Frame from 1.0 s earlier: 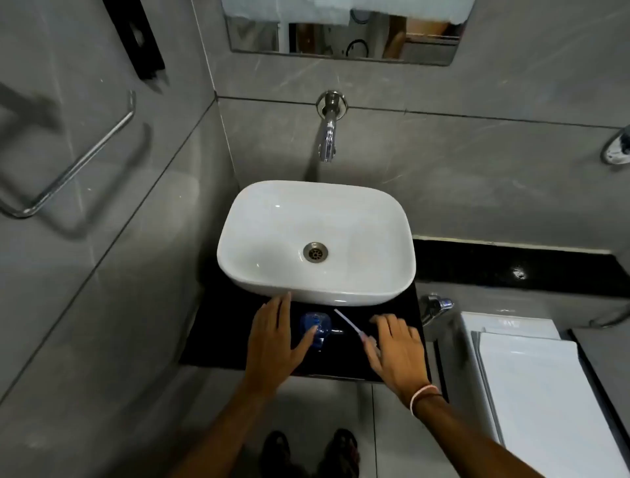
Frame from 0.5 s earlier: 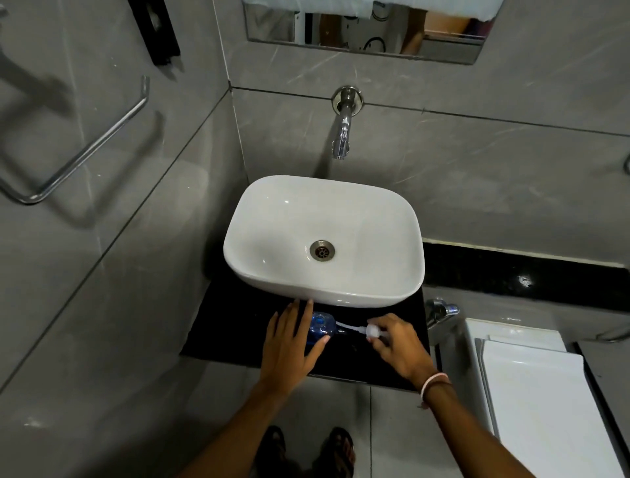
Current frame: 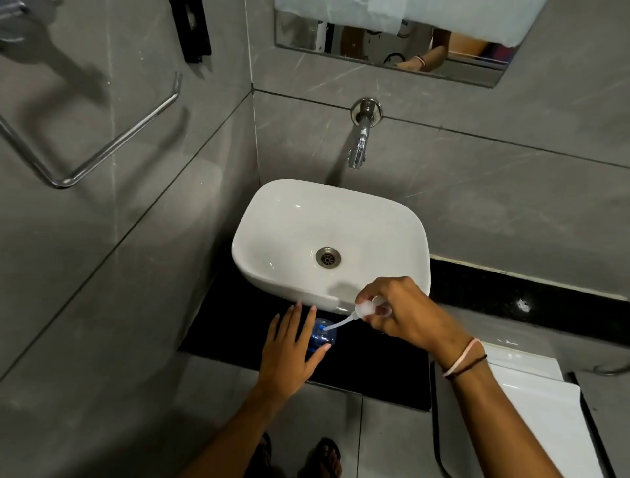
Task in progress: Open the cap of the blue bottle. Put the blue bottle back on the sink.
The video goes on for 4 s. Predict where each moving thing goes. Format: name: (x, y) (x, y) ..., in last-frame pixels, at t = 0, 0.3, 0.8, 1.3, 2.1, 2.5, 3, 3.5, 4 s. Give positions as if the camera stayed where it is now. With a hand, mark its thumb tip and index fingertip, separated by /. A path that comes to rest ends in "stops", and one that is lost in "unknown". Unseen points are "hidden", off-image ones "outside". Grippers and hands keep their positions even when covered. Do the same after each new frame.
white pump cap with tube: (367, 309) (345, 311) (328, 319) stops
left hand: (326, 343)/(310, 311) (325, 342)/(308, 312) (324, 344)/(306, 316) (324, 341)/(308, 312) (325, 346)/(307, 313) (320, 349)/(307, 321) stops
right hand: (371, 315)/(358, 302) (352, 311)/(338, 305) (338, 316)/(320, 305) (323, 339)/(320, 318) (320, 335)/(325, 321) (317, 336)/(322, 322) (313, 333)/(318, 316) stops

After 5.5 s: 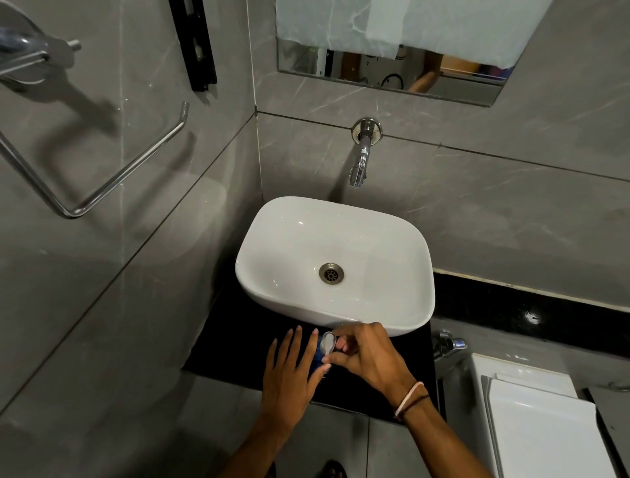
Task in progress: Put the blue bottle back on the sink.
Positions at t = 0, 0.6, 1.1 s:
blue bottle: (322, 353) (314, 352) (238, 327)
white pump cap with tube: (328, 343) (318, 339) (237, 315)
left hand: (324, 361)/(311, 339) (301, 352)/(295, 333) (228, 334)/(226, 318)
right hand: (322, 360)/(335, 345) (324, 350)/(323, 339) (248, 327)/(255, 320)

